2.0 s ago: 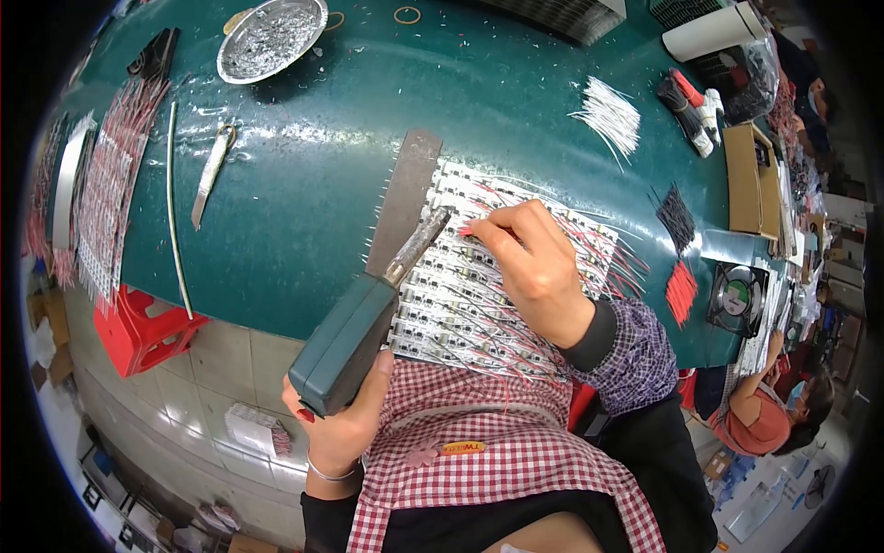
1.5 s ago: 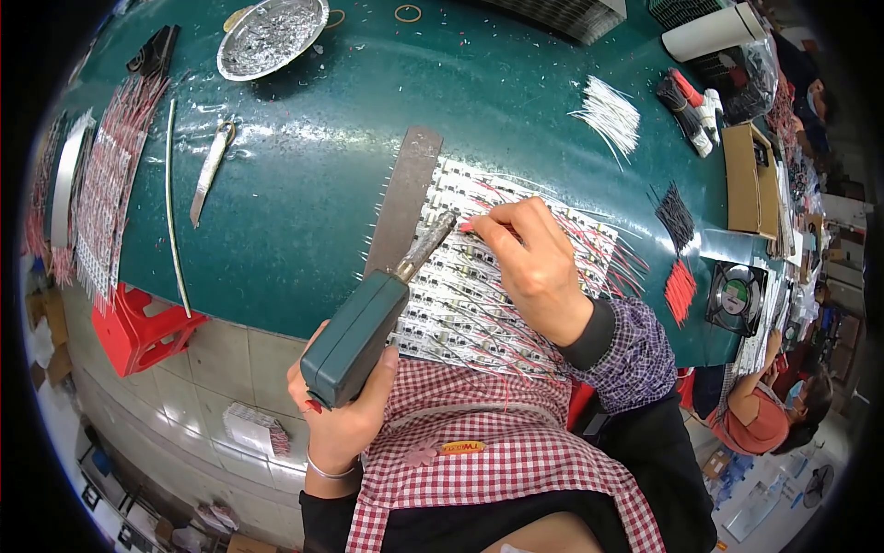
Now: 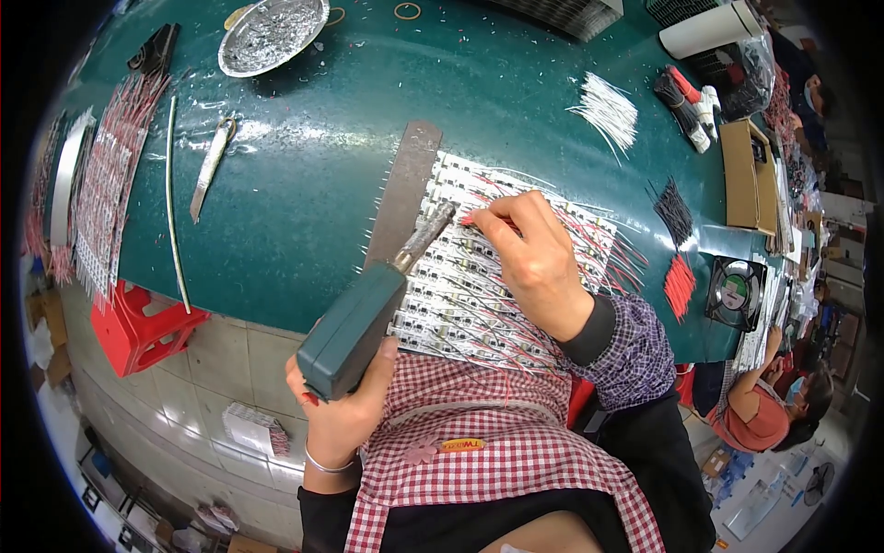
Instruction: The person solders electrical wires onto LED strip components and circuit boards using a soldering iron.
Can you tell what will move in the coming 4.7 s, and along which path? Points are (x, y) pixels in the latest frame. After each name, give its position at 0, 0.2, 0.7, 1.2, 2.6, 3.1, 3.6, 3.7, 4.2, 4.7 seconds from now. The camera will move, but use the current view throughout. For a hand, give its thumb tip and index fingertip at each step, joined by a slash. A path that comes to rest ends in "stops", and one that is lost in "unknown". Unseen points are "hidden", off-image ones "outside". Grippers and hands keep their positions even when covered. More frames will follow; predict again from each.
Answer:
dark green soldering gun: (362, 318) (328, 314) (320, 330) (349, 337) (340, 351) (352, 351) (355, 351) (349, 355) (355, 352) (348, 355)
small bunch of red wires: (467, 218) (469, 220) (537, 237) (460, 238) (458, 255) stops
left hand: (387, 344)/(372, 334) (370, 349)/(351, 324) (360, 357)/(333, 330) (377, 362)/(360, 348) (368, 374)/(349, 357) (374, 375)/(357, 359) stops
right hand: (498, 236)/(484, 216) (498, 236)/(484, 216) (570, 267)/(557, 235) (494, 254)/(475, 232) (491, 277)/(474, 250) (487, 272)/(475, 250) stops

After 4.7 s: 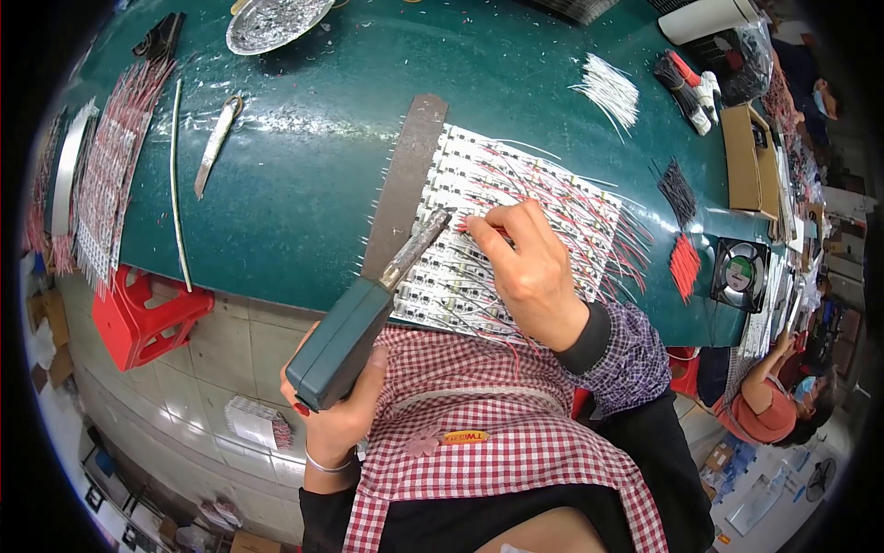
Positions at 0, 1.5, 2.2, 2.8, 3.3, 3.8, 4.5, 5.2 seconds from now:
dark green soldering gun: (351, 329) (353, 342) (338, 354) (346, 356) (350, 354) (337, 362) (338, 373) (347, 368)
small bunch of red wires: (464, 227) (464, 241) (455, 259) (452, 257) (451, 258) (452, 259) (450, 277) (450, 273)
left hand: (377, 352)/(362, 333) (374, 364)/(362, 349) (363, 373)/(343, 353) (368, 379)/(352, 362) (369, 377)/(354, 362) (361, 383)/(343, 363) (360, 393)/(341, 372) (365, 393)/(351, 379)
right hand: (488, 247)/(478, 221) (485, 264)/(473, 239) (494, 276)/(470, 249) (494, 275)/(465, 251) (478, 276)/(465, 255) (492, 277)/(463, 253) (478, 295)/(464, 274) (485, 290)/(461, 272)

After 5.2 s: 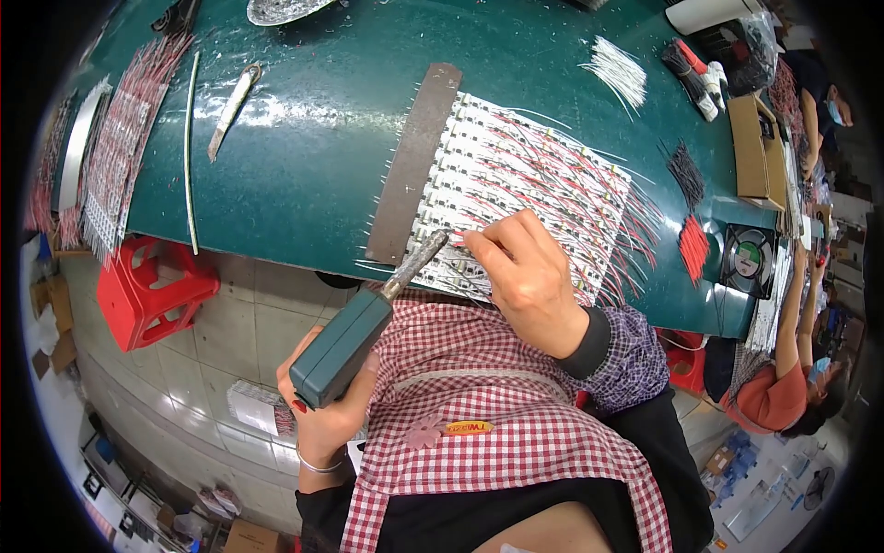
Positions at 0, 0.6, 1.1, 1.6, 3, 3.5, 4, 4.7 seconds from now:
dark green soldering gun: (351, 333) (330, 348) (348, 350) (333, 356) (348, 362) (331, 368) (337, 372) (353, 373)
small bunch of red wires: (460, 238) (457, 255) (454, 256) (458, 259) (452, 268) (454, 265) (449, 282) (447, 278)
left hand: (368, 361)/(355, 345) (359, 370)/(341, 356) (364, 375)/(351, 359) (361, 378)/(345, 363) (368, 386)/(353, 371) (359, 391)/(344, 376) (363, 392)/(344, 374) (366, 392)/(356, 381)
right hand: (495, 256)/(471, 235) (492, 267)/(471, 250) (489, 269)/(466, 250) (491, 271)/(467, 251) (474, 276)/(465, 272) (478, 279)/(467, 271) (470, 288)/(459, 283) (468, 292)/(458, 283)

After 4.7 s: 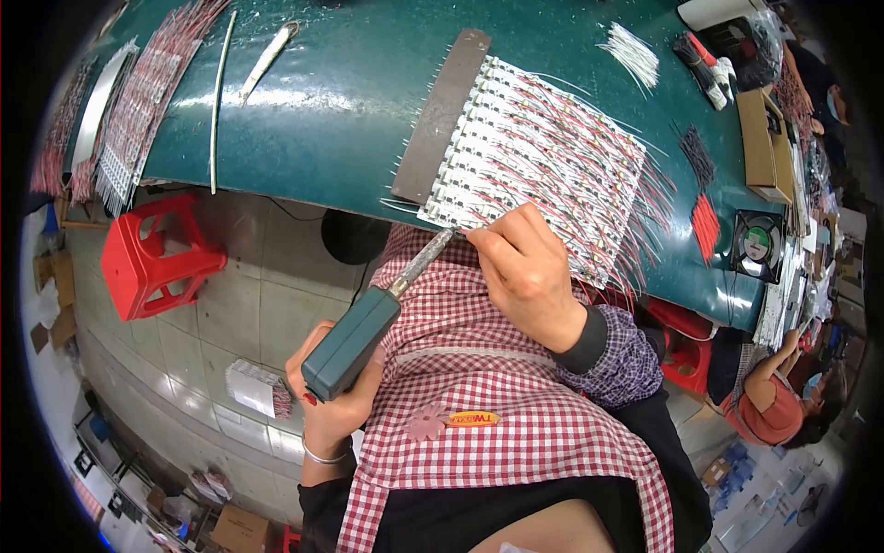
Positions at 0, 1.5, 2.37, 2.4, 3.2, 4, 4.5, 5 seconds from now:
dark green soldering gun: (359, 332) (257, 80) (337, 56) (337, 52) (335, 63) (215, 102) (313, 65) (309, 73)
LED panel with red and white wires: (533, 165) (533, 165) (533, 165) (533, 165) (533, 165) (533, 165) (543, 167) (664, 155)
flat brown metal bar: (439, 113) (439, 113) (439, 113) (439, 113) (439, 113) (370, 85) stops
left hand: (372, 354)/(362, 341) (268, 90)/(291, 94) (332, 78)/(278, 125) (335, 76)/(279, 123) (322, 126)/(282, 104) (228, 164)/(213, 157) (319, 126)/(281, 107) (378, 240)/(365, 209)
right hand: (487, 249)/(479, 236) (667, 167)/(670, 161) (715, 159)/(716, 155) (718, 172)/(719, 168) (593, 125)/(586, 90) (380, 120)/(326, 115) (490, 266)/(474, 213) (744, 315)/(779, 283)

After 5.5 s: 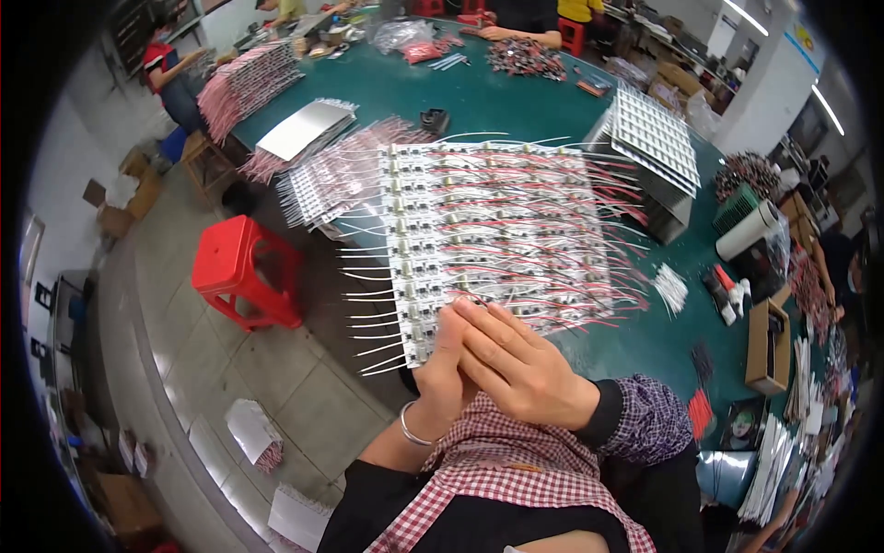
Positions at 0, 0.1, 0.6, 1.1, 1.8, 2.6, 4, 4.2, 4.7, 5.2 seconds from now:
dark green soldering gun: (493, 249) (493, 249) (493, 249) (493, 249) (494, 249) (452, 230) (393, 252) (395, 253) (547, 194) (556, 230)
LED panel with red and white wires: (495, 242) (465, 217) (347, 169) stops
LED panel with white wires: (653, 135) (653, 135) (653, 135) (653, 135) (669, 170) (603, 367) (600, 341) (592, 351) (561, 325) (562, 323)
left hand: (429, 323)/(470, 285) (383, 279)/(409, 250) (315, 188)/(323, 181) (338, 210)/(339, 209) (488, 289)/(463, 250) (455, 267)/(447, 268) (410, 294)/(397, 285) (414, 293)/(402, 271) (554, 231)/(535, 187) (381, 103)/(316, 53)
right hand: (481, 371)/(460, 337) (484, 364)/(461, 329) (632, 257)/(625, 240) (661, 185)/(663, 149) (689, 215)/(683, 187) (616, 442)/(605, 406) (576, 348)/(558, 330) (585, 401)/(586, 361) (537, 358)/(552, 313) (674, 280)/(675, 263)

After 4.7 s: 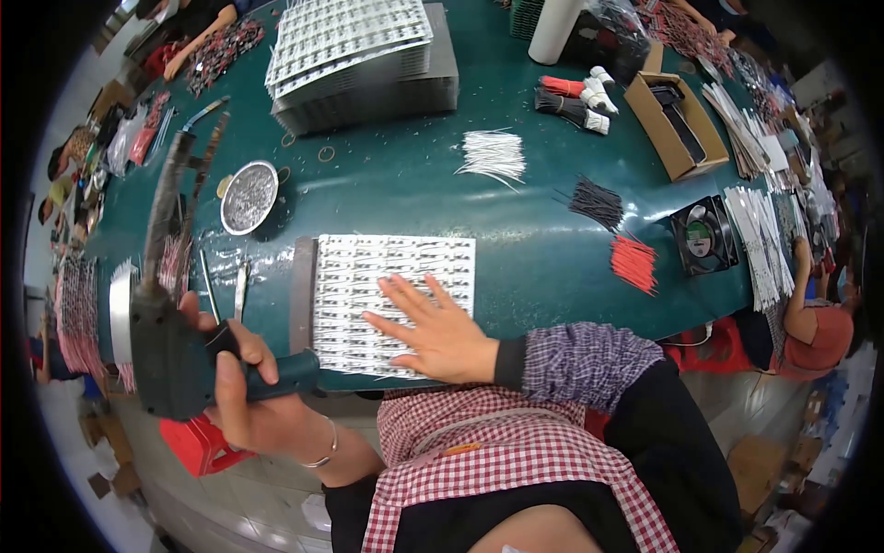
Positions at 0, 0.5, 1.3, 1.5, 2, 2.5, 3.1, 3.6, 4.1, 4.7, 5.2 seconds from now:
dark green soldering gun: (177, 346) (233, 331) (305, 312) (310, 309) (308, 321) (330, 320) (403, 321) (411, 316) (409, 316) (403, 334) (411, 331)
small bunch of white wires: hidden hidden hidden (481, 138) (474, 179) (466, 224) (472, 248) (471, 247) (472, 252) (472, 257) (470, 261)
right hand: (395, 360)/(367, 313) (494, 139)/(481, 121) (499, 140)/(488, 135) (503, 138)/(489, 133) (451, 217)/(451, 213) (489, 229)/(476, 221) (496, 258)/(481, 242) (494, 260)/(480, 243) unknown

